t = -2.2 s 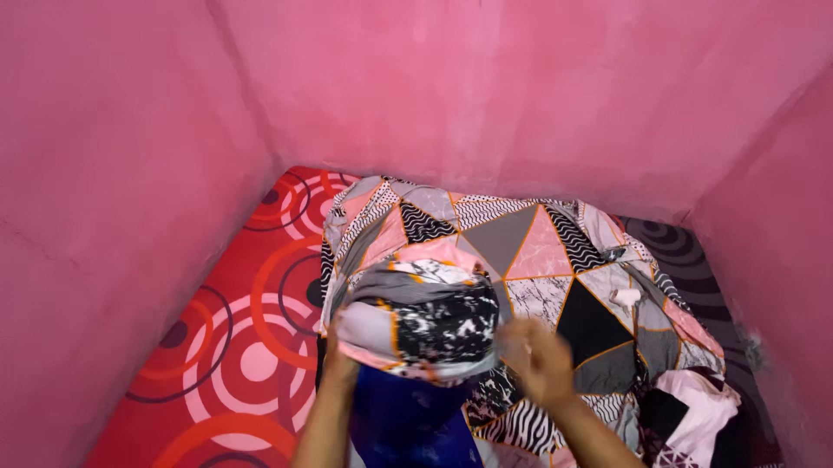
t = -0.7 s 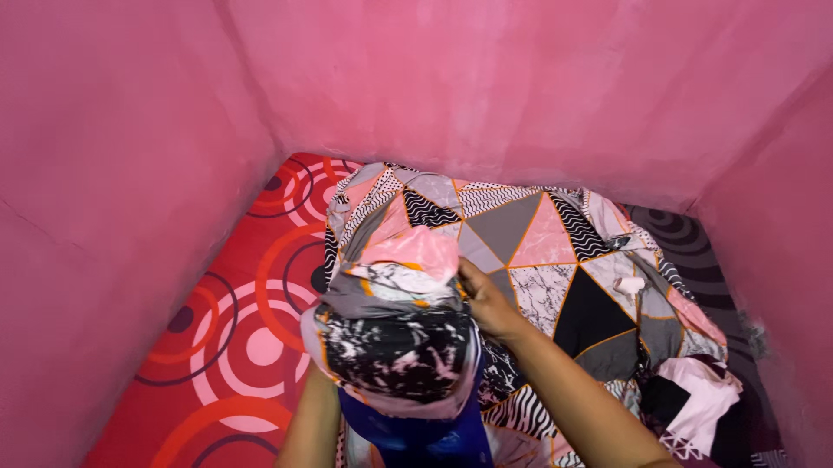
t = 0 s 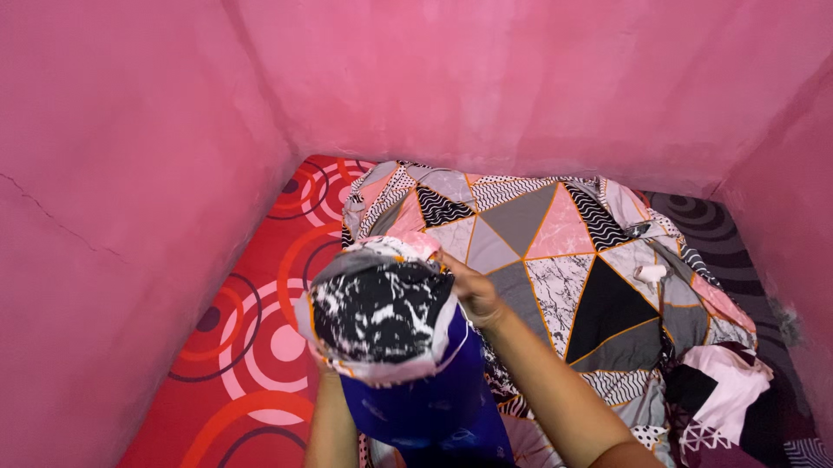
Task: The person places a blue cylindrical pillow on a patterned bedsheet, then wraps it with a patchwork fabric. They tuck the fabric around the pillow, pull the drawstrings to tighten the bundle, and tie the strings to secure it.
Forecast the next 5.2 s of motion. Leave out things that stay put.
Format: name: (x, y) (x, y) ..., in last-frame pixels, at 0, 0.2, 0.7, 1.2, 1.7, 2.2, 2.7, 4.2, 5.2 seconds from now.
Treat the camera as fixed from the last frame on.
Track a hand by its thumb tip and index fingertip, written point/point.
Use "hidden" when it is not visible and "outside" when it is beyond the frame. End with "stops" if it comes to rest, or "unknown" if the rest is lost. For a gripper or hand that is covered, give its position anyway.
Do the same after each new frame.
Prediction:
blue cylindrical bolster pillow: (423, 409) (422, 400) (426, 361) (429, 378) (436, 384) (440, 388) (444, 407) (505, 375) (506, 386)
patchwork drawstring pillow cover: (380, 309) (386, 295) (401, 244) (405, 264) (417, 269) (431, 278) (434, 283) (416, 272) (391, 261)
right hand: (452, 289)/(426, 256) (442, 313)/(428, 272) (464, 256)/(465, 249) (453, 307)/(458, 282) (466, 308)/(469, 276) (500, 329)/(487, 311) (494, 352)/(494, 338) (501, 329)/(518, 323) (456, 338)/(461, 331)

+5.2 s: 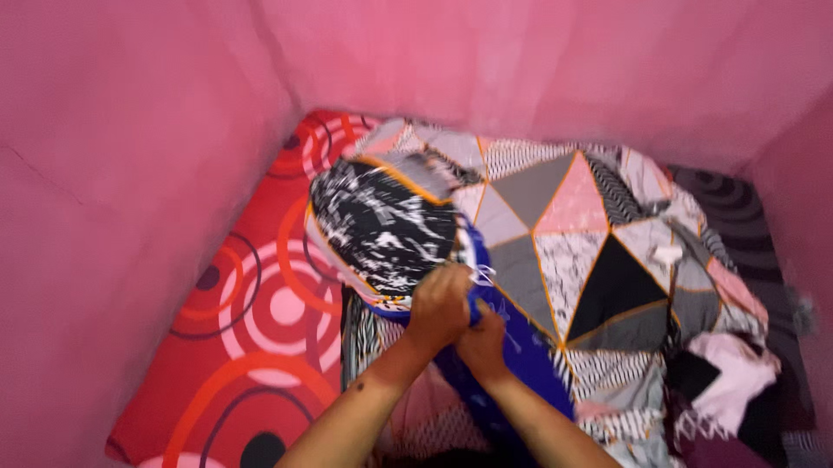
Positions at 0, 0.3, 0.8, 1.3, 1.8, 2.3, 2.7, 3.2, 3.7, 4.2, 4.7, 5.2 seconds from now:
blue cylindrical bolster pillow: (501, 364) (437, 353) (416, 303) (475, 345) (482, 364) (477, 370) (470, 367) (469, 388) (470, 383) (469, 338) (484, 372) (507, 374)
patchwork drawstring pillow cover: (388, 231) (436, 132) (459, 61) (487, 193) (469, 228) (464, 234) (465, 232) (469, 257) (467, 262) (476, 194) (477, 243) (487, 232)
left hand: (464, 284)/(465, 272) (489, 274)/(478, 236) (476, 181)/(452, 185) (492, 263)/(471, 249) (477, 297)/(479, 290) (477, 308)/(485, 300) (472, 306)/(480, 300) (482, 351)/(493, 345) (464, 348)/(471, 341) (417, 254)/(422, 235) (464, 300)/(430, 270) (488, 330)/(471, 288)
right hand: (453, 313)/(458, 306) (466, 274)/(460, 279) (437, 221)/(437, 205) (460, 284)/(476, 283) (521, 270)/(521, 272) (513, 245)/(512, 246) (515, 247)/(511, 255) (498, 235)/(489, 239) (486, 283)/(479, 289) (491, 258)/(478, 264) (498, 289)/(490, 301) (517, 193)/(506, 193)

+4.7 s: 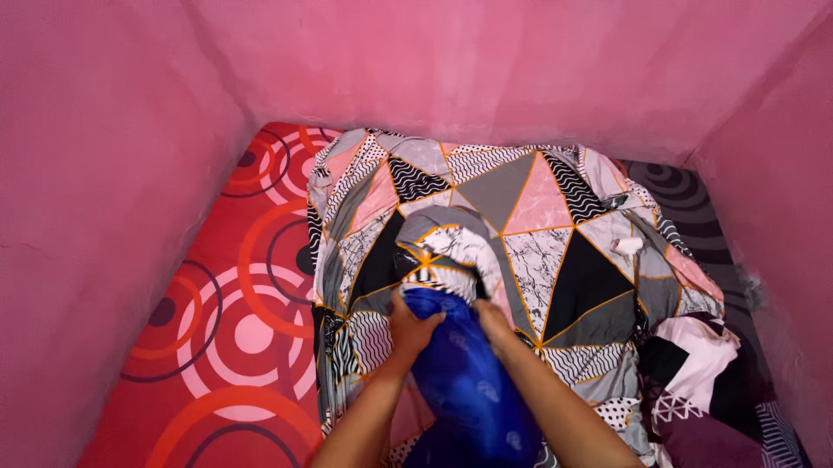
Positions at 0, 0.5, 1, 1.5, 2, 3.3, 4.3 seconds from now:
blue cylindrical bolster pillow: (469, 383) (491, 384) (478, 376) (476, 373) (474, 399) (453, 384) (490, 386)
patchwork drawstring pillow cover: (449, 254) (457, 242) (436, 247) (433, 244) (470, 266) (461, 273) (489, 263)
left hand: (442, 313)/(404, 287) (469, 342)/(447, 301) (449, 324)/(429, 290) (451, 321)/(429, 289) (436, 304)/(423, 297) (410, 311)/(390, 294) (485, 361)/(462, 332)
right hand: (474, 298)/(467, 310) (483, 201)/(472, 201) (470, 305)/(474, 282) (465, 290)/(467, 283) (460, 345)/(469, 339) (494, 336)/(489, 323) (479, 288)/(479, 283)

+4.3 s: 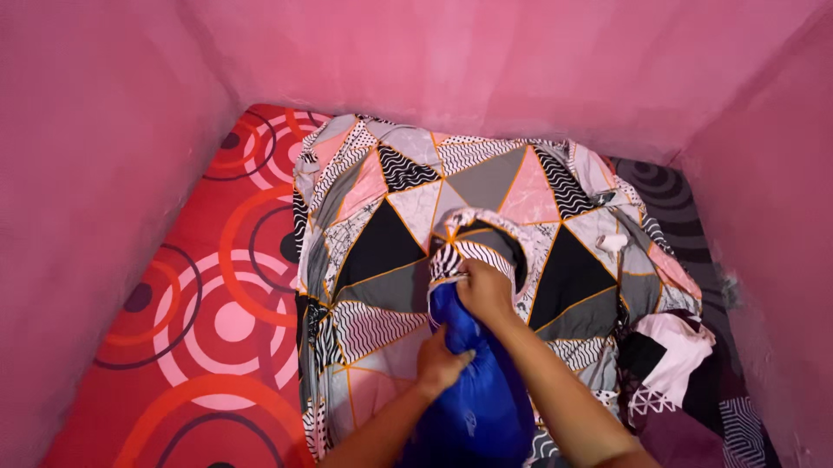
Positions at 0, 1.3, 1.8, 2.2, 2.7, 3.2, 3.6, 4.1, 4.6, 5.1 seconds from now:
blue cylindrical bolster pillow: (475, 377) (451, 389) (459, 389) (455, 400) (461, 383) (424, 378) (451, 386) (455, 401) (459, 385) (447, 377)
patchwork drawstring pillow cover: (479, 254) (461, 285) (459, 268) (478, 274) (441, 275) (426, 276) (427, 260) (416, 281) (408, 267) (404, 245)
left hand: (471, 352)/(449, 322) (424, 334)/(423, 328) (449, 335)/(448, 324) (444, 332)/(421, 307) (438, 331)/(429, 328) (374, 298)/(379, 297) (434, 309)/(419, 296) (433, 338)/(428, 324) (430, 302)/(420, 298) (409, 301)/(410, 287)
right hand: (468, 279)/(468, 273) (507, 353)/(506, 356) (456, 300)/(449, 290) (458, 372)/(451, 354) (508, 321)/(503, 305) (467, 347)/(457, 341) (455, 328)/(464, 304) (455, 382)/(471, 321) (457, 353)/(455, 316) (454, 321)/(450, 297)

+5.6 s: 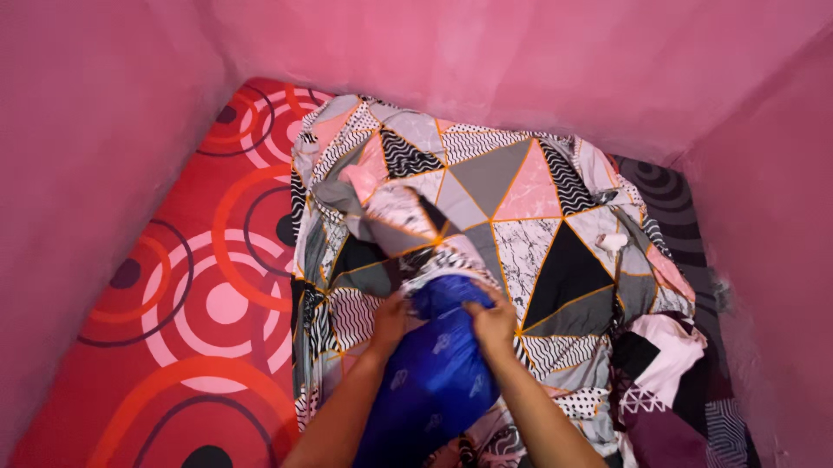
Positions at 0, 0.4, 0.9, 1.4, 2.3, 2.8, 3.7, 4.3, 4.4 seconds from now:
blue cylindrical bolster pillow: (432, 368) (412, 392) (378, 414) (433, 359) (441, 391) (419, 354) (429, 369) (444, 358) (448, 346)
patchwork drawstring pillow cover: (410, 234) (391, 247) (399, 288) (417, 246) (425, 284) (416, 244) (431, 270) (424, 251) (424, 232)
left hand: (413, 298)/(416, 296) (446, 332)/(433, 297) (463, 431)/(444, 372) (411, 315)/(396, 297) (415, 355)/(398, 335) (358, 287)/(351, 274) (416, 351)/(405, 332) (398, 267)/(388, 255) (397, 268)/(388, 255)
right hand: (467, 305)/(475, 282) (456, 307)/(468, 291) (467, 347)/(456, 344) (487, 288)/(489, 283) (487, 347)/(486, 342) (469, 270)/(464, 274) (475, 346)/(482, 342) (490, 239)/(494, 242) (490, 242)/(494, 247)

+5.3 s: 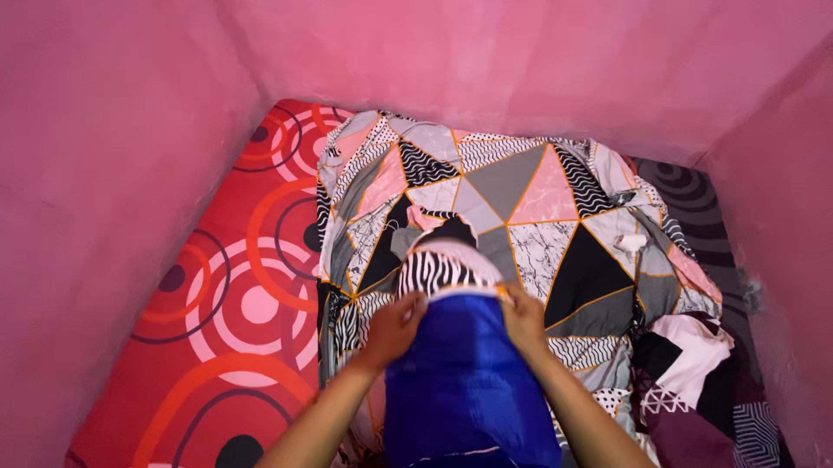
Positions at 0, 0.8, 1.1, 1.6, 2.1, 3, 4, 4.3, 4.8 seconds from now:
blue cylindrical bolster pillow: (463, 358) (471, 357) (471, 363) (476, 334) (481, 324) (485, 336) (483, 328) (485, 330) (474, 319)
patchwork drawstring pillow cover: (440, 257) (448, 269) (455, 282) (460, 253) (465, 238) (462, 255) (454, 247) (456, 239) (459, 226)
left hand: (425, 303)/(424, 297) (439, 326)/(439, 319) (425, 343)/(429, 333) (414, 281)/(410, 279) (422, 268)/(435, 267) (417, 293)/(413, 286) (414, 303)/(404, 292) (428, 267)/(431, 261) (434, 252)/(442, 232)
right hand: (503, 298)/(498, 289) (503, 313)/(498, 305) (515, 335)/(513, 327) (538, 286)/(540, 288) (536, 287)/(517, 291) (508, 314)/(490, 315) (541, 310)/(525, 310) (536, 278)/(526, 283) (524, 250)/(521, 239)

